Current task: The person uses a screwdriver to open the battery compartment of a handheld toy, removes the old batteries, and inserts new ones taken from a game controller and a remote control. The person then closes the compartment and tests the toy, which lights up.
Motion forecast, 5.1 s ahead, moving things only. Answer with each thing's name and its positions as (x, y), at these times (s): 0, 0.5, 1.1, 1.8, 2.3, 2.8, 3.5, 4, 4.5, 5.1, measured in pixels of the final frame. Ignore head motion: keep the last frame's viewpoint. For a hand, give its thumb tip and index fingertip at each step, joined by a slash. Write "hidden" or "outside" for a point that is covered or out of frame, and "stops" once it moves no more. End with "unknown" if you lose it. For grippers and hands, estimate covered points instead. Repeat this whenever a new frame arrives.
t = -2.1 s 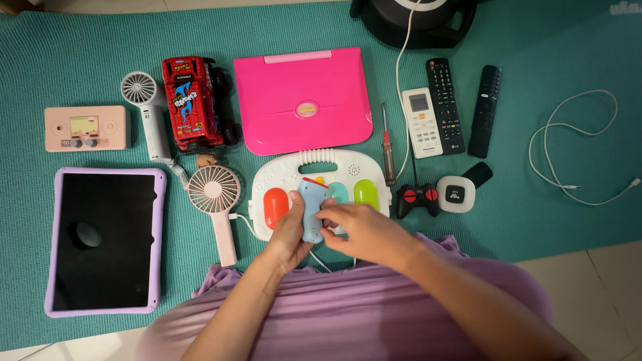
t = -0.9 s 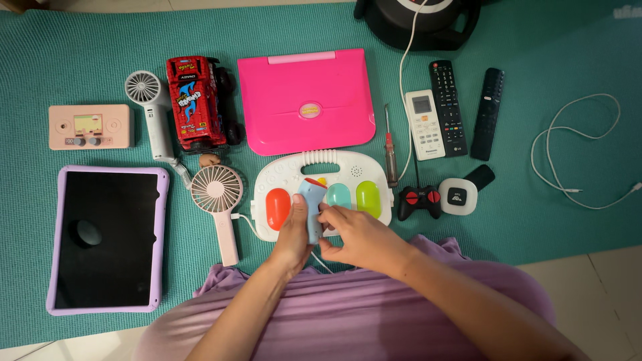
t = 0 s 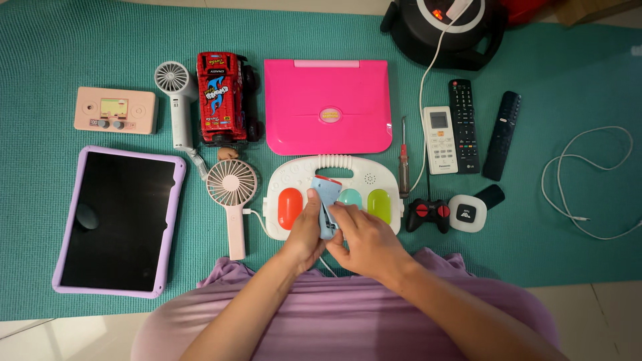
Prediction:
light blue toy scanner with red tip: (326, 206) (330, 204) (335, 204) (329, 202) (331, 202) (333, 200) (336, 204) (343, 205) (335, 207) (332, 209)
light blue battery cover: (329, 216) (358, 195) hidden hidden hidden hidden hidden hidden hidden hidden
left hand: (309, 190)/(341, 201) (309, 188)/(348, 195) (312, 187)/(354, 191) (308, 192)/(345, 190) (310, 193)/(343, 196) (310, 193)/(346, 193) (318, 190)/(349, 203) (324, 199)/(347, 213) (317, 197)/(347, 201) (315, 193)/(341, 201)
right hand: (337, 235)/(334, 207) (374, 193)/(372, 186) (361, 210)/(364, 205) (350, 218)/(337, 195) (350, 214)/(341, 195) (332, 211)/(348, 198) (338, 233)/(337, 214) (336, 244)/(341, 222) (336, 245)/(329, 233) (340, 240)/(324, 226)

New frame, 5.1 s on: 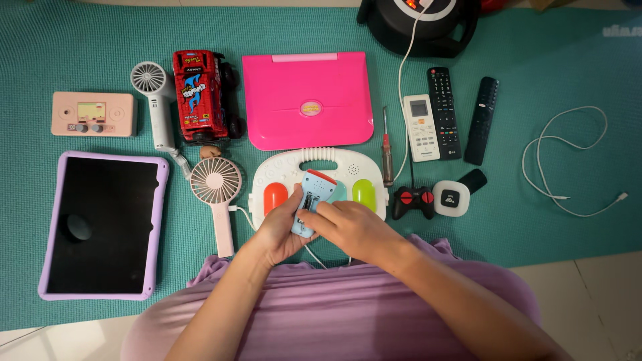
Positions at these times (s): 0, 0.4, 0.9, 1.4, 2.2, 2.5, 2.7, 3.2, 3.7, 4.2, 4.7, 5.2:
light blue toy scanner with red tip: (312, 201) (311, 201) (309, 198) (307, 193) (296, 181) (293, 178) (292, 179) (305, 179) (298, 176) (295, 176) (291, 176) (311, 171)
light blue battery cover: hidden hidden hidden hidden hidden hidden hidden (333, 170) (304, 186) (302, 188) (299, 190) (299, 195)
black and silver battery: (307, 203) hidden hidden hidden hidden hidden hidden hidden (393, 158) stops
red-handled screwdriver: (386, 146) (386, 146) (386, 146) (385, 146) (393, 135) (382, 139) (375, 143) (371, 145) (364, 150) stops
left hand: (295, 186)/(322, 193) (298, 184)/(325, 195) (293, 179)/(323, 190) (287, 176)/(322, 191) (272, 168)/(315, 174) (268, 168)/(305, 171) (268, 168)/(307, 172) (285, 173)/(318, 170) (283, 174)/(311, 167) (280, 177)/(310, 168) (279, 174)/(309, 171) (308, 188)/(289, 160)
right hand: (320, 231)/(302, 217) (319, 218)/(317, 202) (400, 149)/(402, 147) (390, 142)/(399, 139) (390, 147)/(403, 145) (381, 149)/(392, 148) (380, 146)/(393, 142) (344, 159)/(339, 150) (325, 200)/(315, 192) (322, 202)/(311, 195) (316, 215)/(307, 195) (323, 197)/(313, 184)

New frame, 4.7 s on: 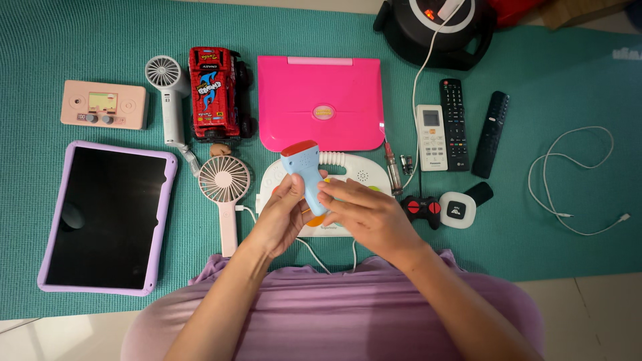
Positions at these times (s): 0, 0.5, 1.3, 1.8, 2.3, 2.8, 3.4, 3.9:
light blue toy scanner with red tip: (306, 176) (326, 173) (303, 187) (306, 188) (298, 182) (262, 159) stops
light blue battery cover: (314, 192) (313, 196) (311, 202) (312, 204) (304, 195) (273, 174) stops
red-handled screwdriver: (390, 158) (390, 158) (390, 158) (392, 156) (399, 139) (305, 209) (296, 213) (292, 215)
left hand: (294, 174)/(323, 173) (322, 190)/(303, 161) (301, 180)/(312, 177) (305, 180)/(316, 168) (296, 177)/(304, 160) (256, 162)/(265, 135) stops
right hand: (330, 218)/(323, 197) (337, 200)/(326, 186) (374, 171)/(374, 169) (389, 170)/(398, 166) (398, 157)/(401, 155) (380, 202)/(364, 217) (368, 209)/(356, 219) (366, 209)/(359, 221)

